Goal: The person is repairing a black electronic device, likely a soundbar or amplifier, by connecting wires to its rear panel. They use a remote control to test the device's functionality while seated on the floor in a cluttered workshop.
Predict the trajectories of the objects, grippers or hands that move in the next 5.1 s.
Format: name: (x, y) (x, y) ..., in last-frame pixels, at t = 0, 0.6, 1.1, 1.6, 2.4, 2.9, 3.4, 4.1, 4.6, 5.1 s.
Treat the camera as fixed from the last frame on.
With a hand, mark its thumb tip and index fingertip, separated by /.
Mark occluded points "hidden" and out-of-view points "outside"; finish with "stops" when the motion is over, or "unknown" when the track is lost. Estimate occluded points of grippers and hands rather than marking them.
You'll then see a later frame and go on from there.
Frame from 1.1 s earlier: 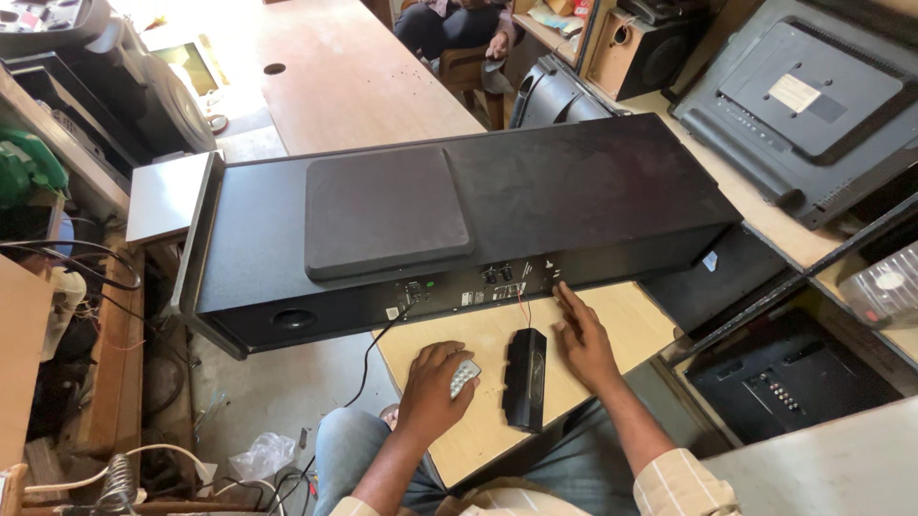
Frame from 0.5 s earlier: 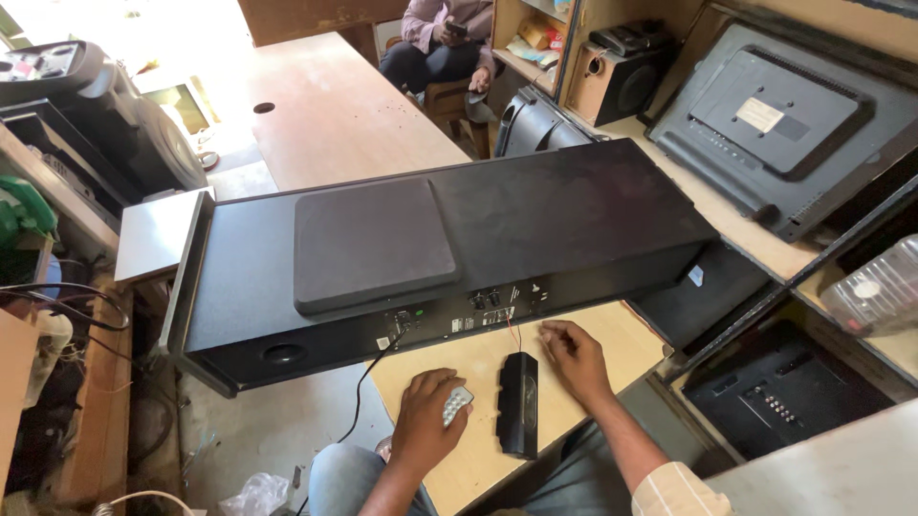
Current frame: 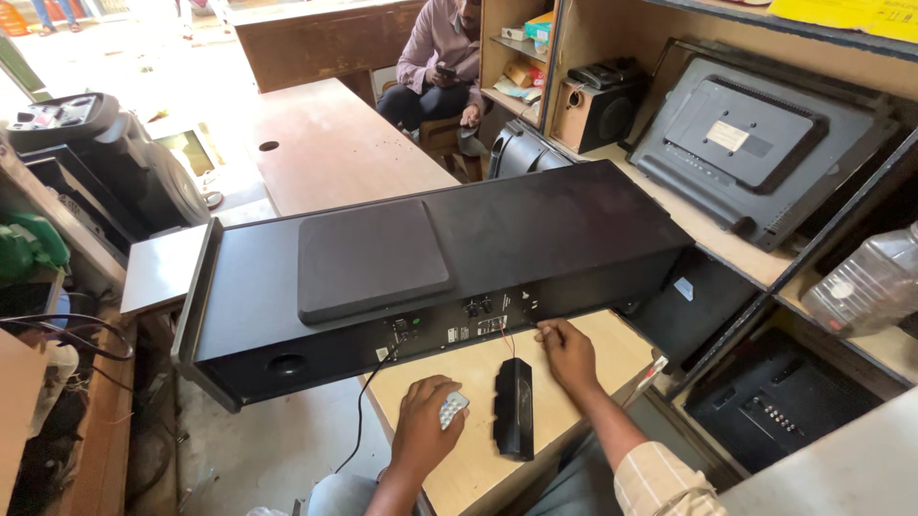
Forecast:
small white remote control: (452, 409) (452, 374) (455, 377) (454, 377) (454, 381) stops
left hand: (462, 413)/(457, 386) (467, 374)/(461, 362) stops

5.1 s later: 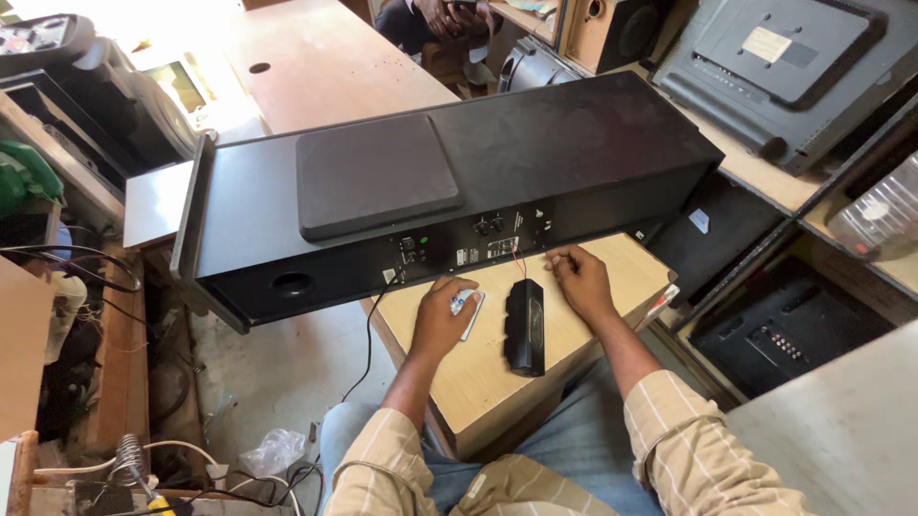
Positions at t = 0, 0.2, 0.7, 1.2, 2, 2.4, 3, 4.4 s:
right hand: (556, 257)/(550, 255) (557, 257)/(550, 251) (558, 259)/(550, 236) (552, 264)/(551, 222) stops

